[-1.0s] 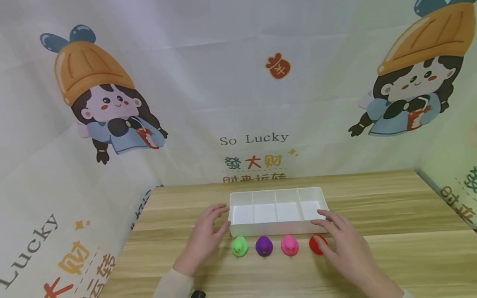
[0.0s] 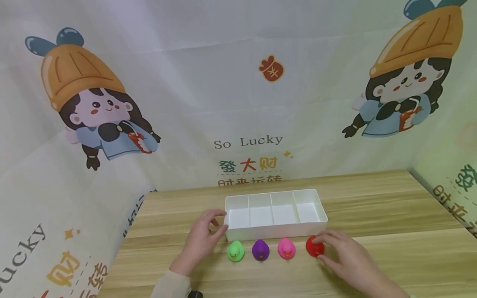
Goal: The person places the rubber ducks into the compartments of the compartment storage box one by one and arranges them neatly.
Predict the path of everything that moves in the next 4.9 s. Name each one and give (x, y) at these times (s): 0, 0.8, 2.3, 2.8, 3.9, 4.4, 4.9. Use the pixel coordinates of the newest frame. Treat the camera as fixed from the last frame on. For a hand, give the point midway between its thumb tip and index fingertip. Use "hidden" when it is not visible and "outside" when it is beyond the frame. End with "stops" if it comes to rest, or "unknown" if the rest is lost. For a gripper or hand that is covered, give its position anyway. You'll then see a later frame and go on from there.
red rubber duck: (315, 246) (315, 246) (306, 244) (298, 243) (277, 236) (271, 234) (268, 229)
right hand: (304, 242) (305, 244) (296, 242) (288, 240) (270, 233) (265, 231) (261, 227)

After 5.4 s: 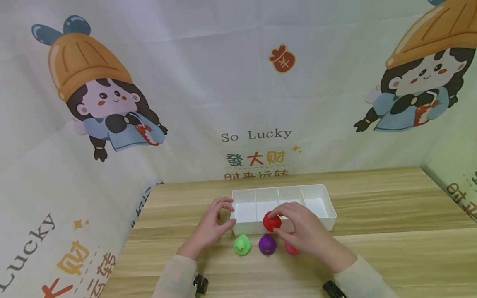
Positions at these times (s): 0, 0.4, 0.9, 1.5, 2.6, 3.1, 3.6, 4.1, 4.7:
red rubber duck: (272, 222) (267, 219) (264, 218) (260, 214) (251, 209) (248, 209) (247, 211) stops
right hand: (265, 219) (260, 216) (256, 215) (252, 211) (243, 205) (241, 206) (239, 208) stops

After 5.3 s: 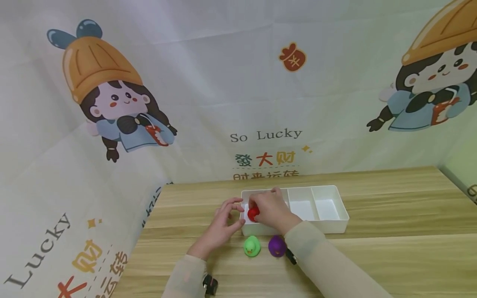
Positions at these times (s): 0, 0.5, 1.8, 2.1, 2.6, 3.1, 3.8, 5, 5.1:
right hand: (246, 209) (243, 209) (265, 219) (273, 219) (280, 221) (289, 223) (293, 231) (296, 241) (296, 241)

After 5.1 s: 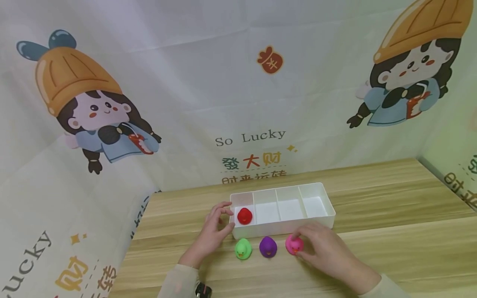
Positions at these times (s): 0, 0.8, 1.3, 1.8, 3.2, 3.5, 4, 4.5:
pink rubber duck: (294, 244) (294, 244) (294, 244) (290, 246) (285, 233) (283, 230) (279, 226) (276, 221)
right hand: (285, 240) (285, 240) (283, 240) (279, 239) (275, 227) (273, 224) (269, 222) (267, 217)

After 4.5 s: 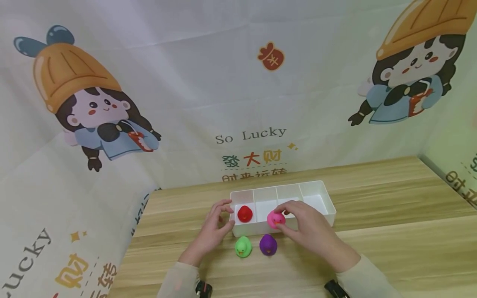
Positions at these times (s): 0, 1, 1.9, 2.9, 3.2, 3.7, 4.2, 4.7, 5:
pink rubber duck: (276, 219) (269, 211) stops
right hand: (267, 215) (260, 208) (257, 205) (256, 204) (256, 205) (257, 205) stops

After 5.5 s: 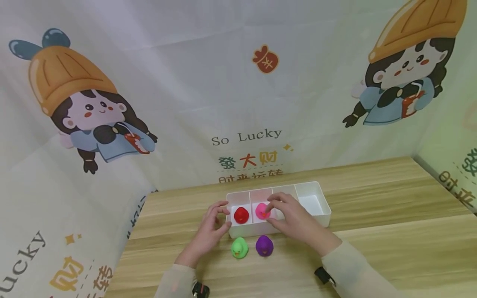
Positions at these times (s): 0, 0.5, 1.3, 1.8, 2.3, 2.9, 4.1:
right hand: (259, 211) (266, 213) (272, 223) (269, 229) (265, 235) (260, 238) (257, 242)

